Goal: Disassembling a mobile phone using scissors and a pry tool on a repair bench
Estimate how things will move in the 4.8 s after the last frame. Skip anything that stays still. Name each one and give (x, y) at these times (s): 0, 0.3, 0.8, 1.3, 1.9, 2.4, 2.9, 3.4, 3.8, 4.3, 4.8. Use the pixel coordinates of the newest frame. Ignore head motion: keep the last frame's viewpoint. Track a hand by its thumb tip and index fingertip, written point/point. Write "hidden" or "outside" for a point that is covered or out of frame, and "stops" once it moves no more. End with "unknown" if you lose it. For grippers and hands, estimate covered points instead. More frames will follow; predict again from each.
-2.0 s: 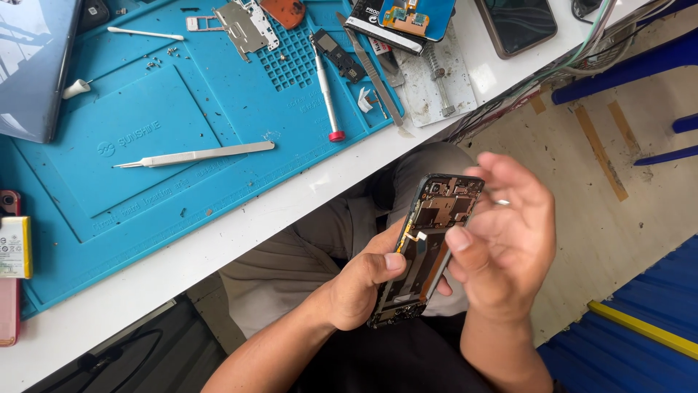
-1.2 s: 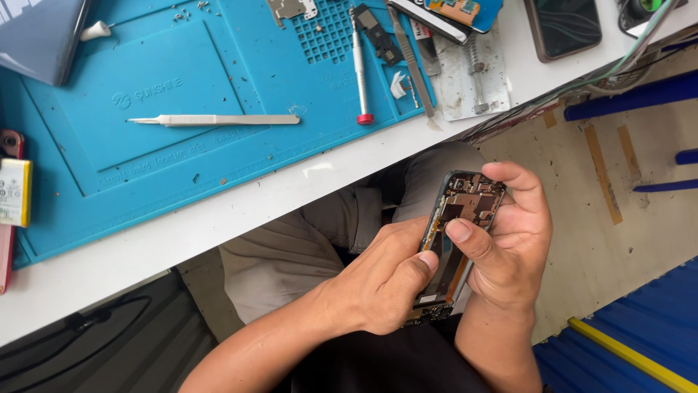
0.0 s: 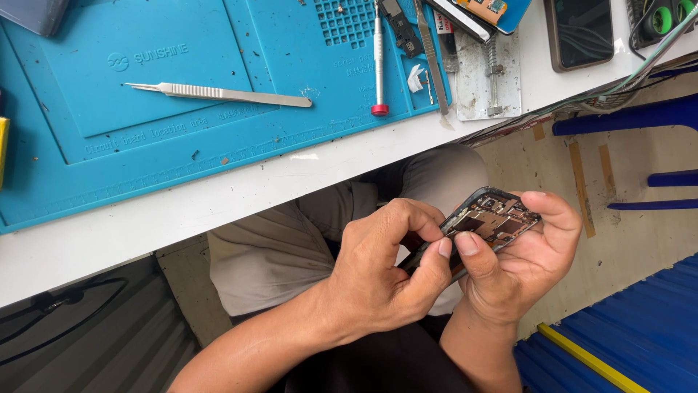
opened phone chassis with circuit board: (467, 236) (465, 238) (470, 244) (472, 239) (468, 252) (465, 254) (466, 252) (462, 252) stops
left hand: (441, 243)/(433, 238) (440, 248)/(432, 243) (450, 258)/(441, 254) (448, 245)/(445, 203) (440, 236)/(438, 246) (440, 237)/(435, 251) (442, 240)/(452, 243) (436, 237)/(435, 248) (435, 238)/(438, 246) (439, 235)/(438, 244) (437, 238)/(458, 235)
right hand: (465, 237)/(532, 202) (463, 239)/(531, 205) (469, 244)/(536, 215) (473, 242)/(532, 210) (467, 249)/(531, 226) (466, 253)/(531, 231) (471, 253)/(537, 230) (462, 251)/(527, 233) (462, 250)/(525, 232) (463, 248)/(528, 229) (478, 235)/(534, 196)

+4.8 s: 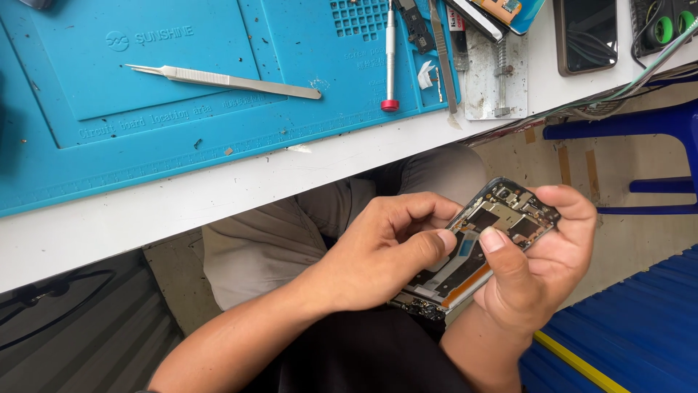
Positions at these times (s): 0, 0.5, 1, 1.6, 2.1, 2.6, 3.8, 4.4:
opened phone chassis with circuit board: (474, 248) (465, 251) (464, 247) (458, 245) (469, 233) stops
left hand: (452, 238)/(472, 235) (449, 234)/(460, 233) (449, 232)/(450, 248) (436, 237)/(454, 249) (443, 253)/(450, 242) (441, 269)/(447, 235) (446, 262)/(453, 232) (446, 269)/(455, 235)
right hand: (491, 236)/(547, 199) (489, 235)/(528, 186) (494, 234)/(545, 194) (492, 234)/(550, 202) (507, 244)/(554, 177) (485, 259)/(525, 192) (484, 249)/(523, 194) (483, 250)/(528, 200)

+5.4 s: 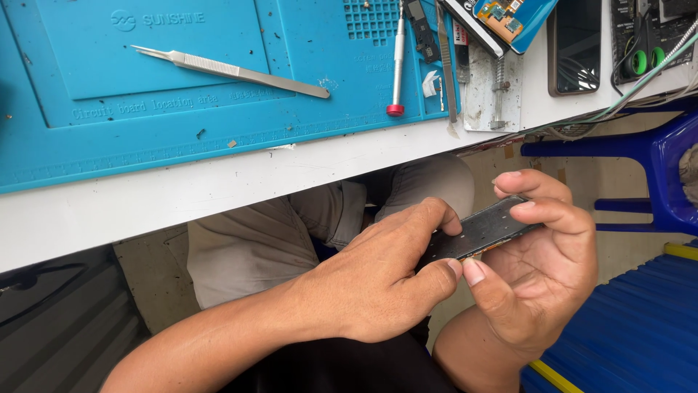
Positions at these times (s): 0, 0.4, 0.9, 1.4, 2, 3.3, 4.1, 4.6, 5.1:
opened phone chassis with circuit board: (467, 237) (474, 232) (440, 208) (428, 207) (434, 214) (433, 220) (430, 221) stops
thin gold flex cable: (481, 251) (491, 246) (454, 224) (442, 225) (448, 233) (437, 240) stops
left hand: (453, 266)/(452, 243) (455, 265)/(455, 237) (421, 257)/(422, 225) (413, 253)/(405, 234) (421, 256)/(407, 245) (420, 261)/(414, 240) (419, 261)/(409, 246) stops
right hand: (473, 265)/(523, 214) (476, 262)/(526, 212) (448, 241)/(492, 184) (438, 242)/(484, 184) (445, 247)/(489, 192) (456, 242)/(481, 197) (454, 239)/(472, 206) (454, 237)/(471, 208) (457, 239)/(477, 203)

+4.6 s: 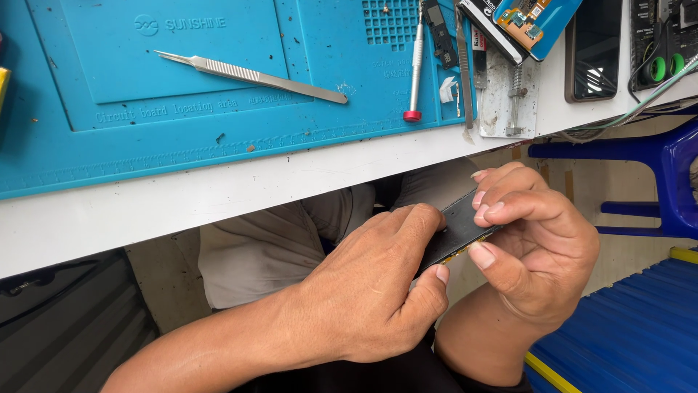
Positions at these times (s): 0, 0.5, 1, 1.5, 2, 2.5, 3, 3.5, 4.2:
opened phone chassis with circuit board: (450, 234) (453, 235) (453, 237) (457, 239) (457, 237) (456, 236) (447, 225) (431, 208) (412, 253)
thin gold flex cable: (455, 253) (458, 255) (458, 259) (462, 259) (463, 258) (462, 256) (449, 241) (436, 209) (430, 207)
left hand: (441, 272)/(427, 258) (443, 275)/(430, 258) (442, 276)/(432, 254) (446, 278)/(440, 248) (447, 279)/(441, 248) (445, 276)/(441, 248) (432, 262)/(430, 233) (421, 220)/(412, 229) (413, 210)/(443, 266)
right hand: (475, 247)/(494, 218) (479, 248)/(500, 214) (482, 253)/(506, 208) (485, 255)/(507, 210) (484, 252)/(504, 207) (482, 252)/(505, 208) (471, 236)/(493, 193) (442, 209)/(466, 161) (478, 205)/(466, 154)

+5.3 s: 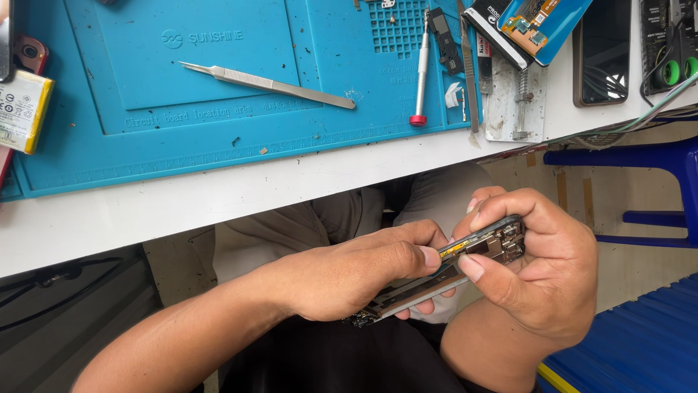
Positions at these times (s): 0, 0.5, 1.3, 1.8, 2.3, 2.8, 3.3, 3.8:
opened phone chassis with circuit board: (438, 273) (440, 271) (440, 274) (436, 286) (443, 305) (445, 311) (446, 313) (453, 321)
thin gold flex cable: (453, 250) (452, 248) (455, 248) (451, 235) (459, 249) (456, 254) (454, 252) (454, 265)
left hand: (430, 259)/(432, 280) (427, 257)/(431, 277) (433, 256)/(441, 277) (431, 244)/(474, 302) (442, 255)/(485, 320) (445, 259)/(488, 324) (444, 257)/(489, 320) (443, 263)/(494, 334)
right hand: (466, 260)/(477, 229) (466, 258)/(475, 226) (474, 274)/(477, 204) (495, 275)/(490, 187) (491, 265)/(476, 253) (485, 267)/(465, 254) (478, 258)/(461, 251) (482, 254)/(457, 265)

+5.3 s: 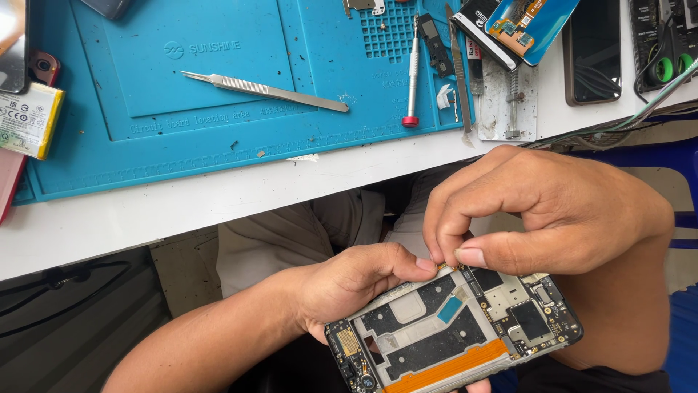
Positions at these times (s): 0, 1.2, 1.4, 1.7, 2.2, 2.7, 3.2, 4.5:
opened phone chassis with circuit board: (452, 329) (443, 250) (447, 249) (440, 241) (427, 225) (399, 221) (400, 214) (383, 204)
thin gold flex cable: (446, 270) (439, 256) (442, 256) (436, 247) (424, 234) (404, 223) (416, 220) hidden
left hand: (428, 267)/(462, 312) (423, 269)/(434, 262) (426, 269)/(435, 263) (421, 258)/(428, 257) (407, 249)/(413, 251) (353, 203)/(400, 237) (351, 198)/(393, 231) (329, 207)/(375, 220)
right hand: (455, 254)/(454, 268) (470, 268)/(461, 184) (470, 269)/(474, 178) (453, 256)/(466, 234) (435, 242)/(438, 227) (423, 223)/(429, 210) (430, 226)/(438, 215) (474, 200)/(473, 198)

